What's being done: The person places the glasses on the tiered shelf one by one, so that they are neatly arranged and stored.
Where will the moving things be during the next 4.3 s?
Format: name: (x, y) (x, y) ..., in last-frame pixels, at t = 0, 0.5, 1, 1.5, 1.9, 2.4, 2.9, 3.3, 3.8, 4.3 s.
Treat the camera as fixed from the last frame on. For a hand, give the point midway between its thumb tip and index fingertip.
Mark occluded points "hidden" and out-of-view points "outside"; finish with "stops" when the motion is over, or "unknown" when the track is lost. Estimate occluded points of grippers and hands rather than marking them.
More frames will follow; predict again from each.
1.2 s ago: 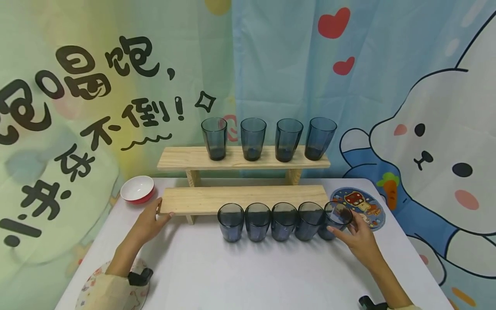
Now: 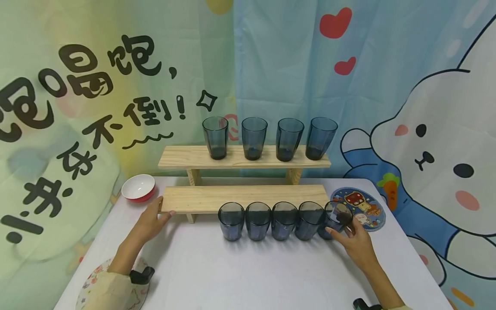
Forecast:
dark blue drinking glass: (335, 220) (343, 213) (348, 193) (323, 176) (297, 171) (256, 164) (218, 158) (195, 150) (181, 143) (178, 139)
right hand: (338, 216) (347, 212) (351, 192) (326, 177) (299, 172) (261, 165) (224, 157) (200, 153) (188, 140) (188, 134)

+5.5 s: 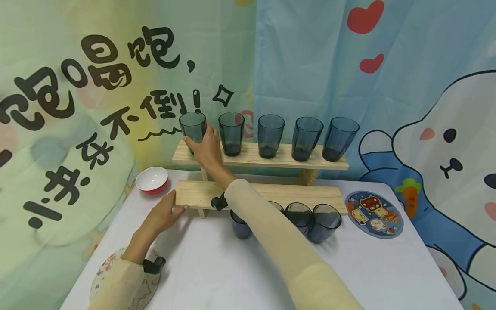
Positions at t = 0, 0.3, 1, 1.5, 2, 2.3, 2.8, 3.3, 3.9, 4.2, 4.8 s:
dark blue drinking glass: (324, 223) (324, 223) (324, 223) (324, 223) (324, 223) (324, 223) (323, 224) (324, 223) (329, 222) (338, 214) (342, 190)
right hand: (204, 130) (205, 133) (222, 156) (294, 169) (338, 191) (337, 212) (328, 221) (328, 221) (334, 217) (342, 210) (347, 187)

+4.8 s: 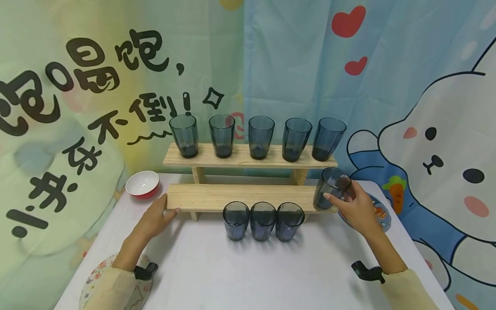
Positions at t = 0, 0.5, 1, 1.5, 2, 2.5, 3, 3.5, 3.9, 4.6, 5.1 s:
dark blue drinking glass: (289, 221) (289, 221) (289, 221) (289, 221) (289, 221) (289, 221) (290, 223) (290, 222) (290, 223) (297, 208) (299, 189)
right hand: (336, 186) (332, 182) (334, 181) (348, 189) (320, 217) (300, 218) (295, 217) (295, 217) (295, 217) (302, 202) (305, 184)

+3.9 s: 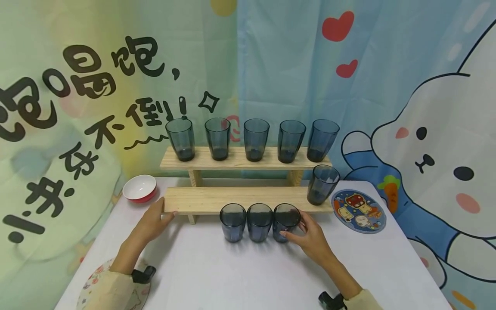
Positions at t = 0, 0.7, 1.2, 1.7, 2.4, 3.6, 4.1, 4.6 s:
dark blue drinking glass: (286, 223) (291, 208) (294, 190) (291, 186) stops
right hand: (291, 218) (298, 203) (300, 185) (298, 180) (298, 180) (276, 217) (266, 217) (266, 217)

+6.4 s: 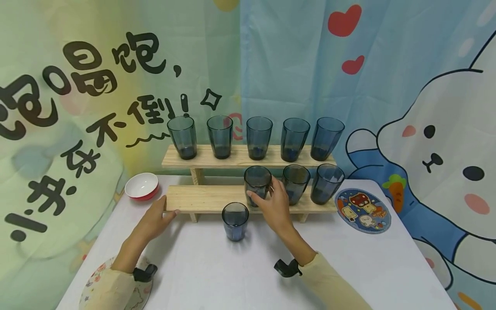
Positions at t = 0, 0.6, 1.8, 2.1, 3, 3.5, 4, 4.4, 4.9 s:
dark blue drinking glass: (235, 221) (235, 221) (235, 221) (235, 221) (235, 222) (234, 227) (232, 231) (231, 232) (229, 221)
right hand: (262, 181) (262, 177) (270, 190) (257, 208) (242, 216) (238, 223) (237, 228) (236, 229) (234, 217)

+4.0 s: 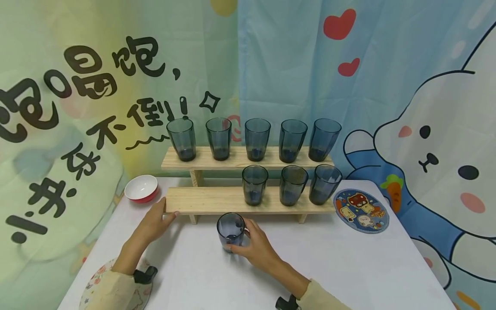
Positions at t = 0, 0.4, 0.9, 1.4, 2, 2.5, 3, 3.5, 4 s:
dark blue drinking glass: (231, 232) (230, 233) (228, 222) (221, 198) (217, 186) stops
right hand: (237, 229) (235, 230) (234, 218) (227, 195) (225, 182) stops

